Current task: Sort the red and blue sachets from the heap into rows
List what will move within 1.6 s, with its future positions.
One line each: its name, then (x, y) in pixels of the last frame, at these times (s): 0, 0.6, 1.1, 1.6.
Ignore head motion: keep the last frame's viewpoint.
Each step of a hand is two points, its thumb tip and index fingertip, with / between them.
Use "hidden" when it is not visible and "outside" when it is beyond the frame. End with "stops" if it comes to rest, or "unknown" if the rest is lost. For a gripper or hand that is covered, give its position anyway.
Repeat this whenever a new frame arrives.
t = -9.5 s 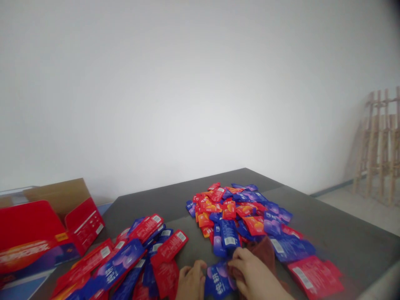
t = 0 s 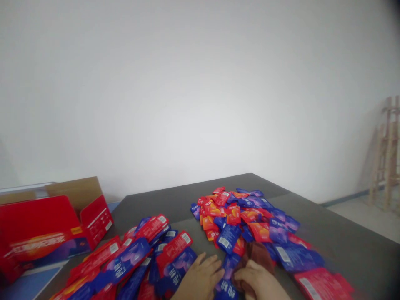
left hand: (213, 287)/(225, 276) outside/(227, 281) outside/(226, 284) outside/(226, 278)
right hand: (245, 290)/(235, 292) outside outside outside

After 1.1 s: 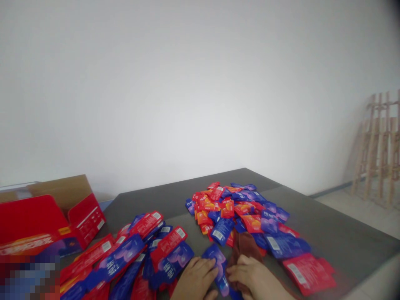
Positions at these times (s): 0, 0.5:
left hand: (211, 293)/(220, 274) (203, 292)/(220, 269)
right hand: (239, 291)/(227, 292) outside

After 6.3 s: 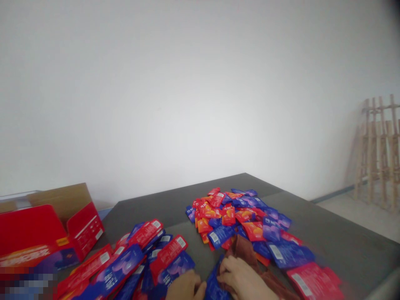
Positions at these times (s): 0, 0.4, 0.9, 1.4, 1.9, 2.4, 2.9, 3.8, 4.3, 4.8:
brown cloth: (244, 252) (243, 251) (250, 251) (250, 253) (254, 254) (254, 253) (253, 252) (241, 250) (234, 248) (227, 248)
blue sachet: (216, 284) (215, 280) (220, 288) (213, 283) (212, 282) (214, 284) (214, 283) (212, 284) (207, 278) (194, 275)
left hand: (199, 277)/(203, 281) (218, 276)/(234, 256) outside/(213, 283) outside/(208, 278) (205, 299)/(208, 279) outside/(208, 279) (209, 299)/(208, 279) (203, 292)/(210, 276) (199, 294)/(199, 254) (187, 288)/(196, 252)
right hand: (222, 287)/(220, 291) outside (229, 276)/(226, 285) (228, 285)/(228, 290) (231, 287)/(230, 295) (234, 281)/(231, 290) (235, 285)/(232, 293) (218, 299)/(220, 299) (219, 295)/(218, 299) (198, 283)/(201, 283)

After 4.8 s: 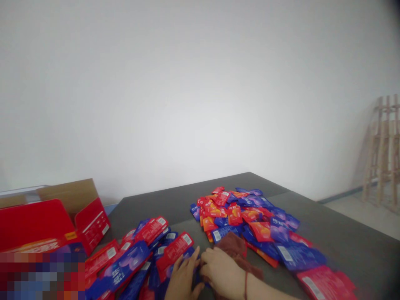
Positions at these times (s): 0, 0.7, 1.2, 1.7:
brown cloth: (233, 247) (230, 246) (240, 243) (250, 249)
blue sachet: (199, 274) (200, 274) (211, 275) (217, 275)
left hand: (192, 286)/(201, 250) (191, 289)/(203, 254) (190, 288)/(203, 253) (191, 280)/(205, 258)
right hand: (203, 282)/(206, 282) (205, 287)/(205, 287) (216, 267)/(212, 273) (230, 269)/(225, 275)

